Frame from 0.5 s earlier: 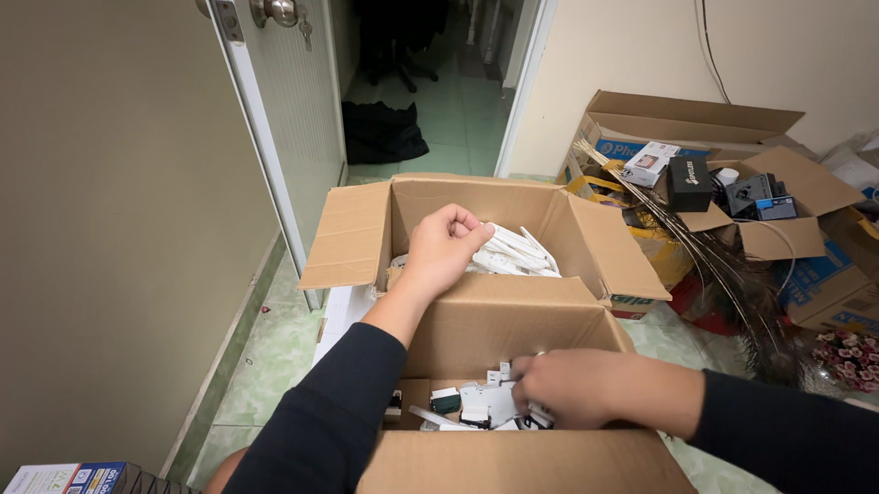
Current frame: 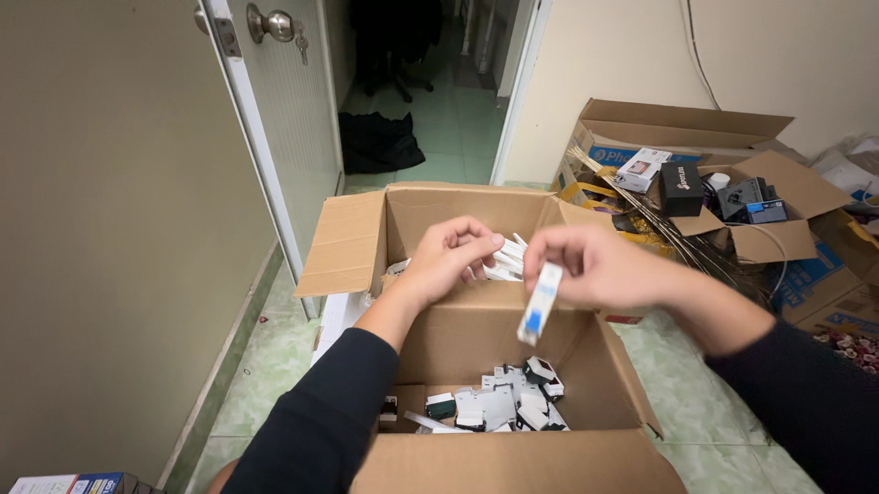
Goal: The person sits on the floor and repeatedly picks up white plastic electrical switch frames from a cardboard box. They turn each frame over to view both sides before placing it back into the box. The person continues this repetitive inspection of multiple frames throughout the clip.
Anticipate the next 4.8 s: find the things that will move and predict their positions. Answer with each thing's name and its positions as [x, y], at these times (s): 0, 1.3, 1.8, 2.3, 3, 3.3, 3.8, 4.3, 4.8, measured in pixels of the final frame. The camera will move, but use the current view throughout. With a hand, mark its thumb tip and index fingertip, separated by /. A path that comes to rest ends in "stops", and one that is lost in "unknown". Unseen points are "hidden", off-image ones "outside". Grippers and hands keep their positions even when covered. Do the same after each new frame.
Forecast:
white circuit breaker with blue switch: [540, 303] [501, 234] [493, 229] [502, 235] [489, 228] [500, 229] [493, 236] [494, 229] [490, 241]
left hand: [498, 241]/[495, 244] [497, 243]/[490, 211] [501, 253]/[487, 210] [491, 239]/[485, 207] [506, 243]/[488, 207] [509, 247]/[485, 197] [516, 238]/[496, 223] [508, 250]/[490, 205] [510, 237]/[491, 212]
right hand: [540, 292]/[515, 286] [493, 257]/[505, 205] [496, 253]/[498, 210] [489, 262]/[497, 209] [482, 269]/[487, 222] [485, 275]/[494, 214] [479, 277]/[494, 205] [485, 269]/[485, 225] [481, 285]/[496, 204]

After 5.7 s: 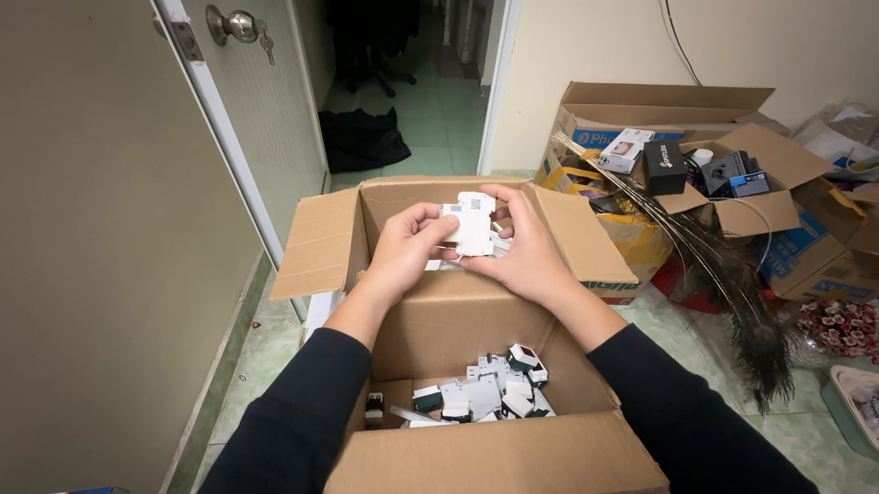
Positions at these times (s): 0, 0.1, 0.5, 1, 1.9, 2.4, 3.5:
left hand: [457, 221]/[456, 218] [459, 218]/[457, 215] [470, 229]/[448, 211] [483, 236]/[464, 211] [462, 220]/[462, 201] [490, 252]/[480, 205] [493, 247]/[479, 202]

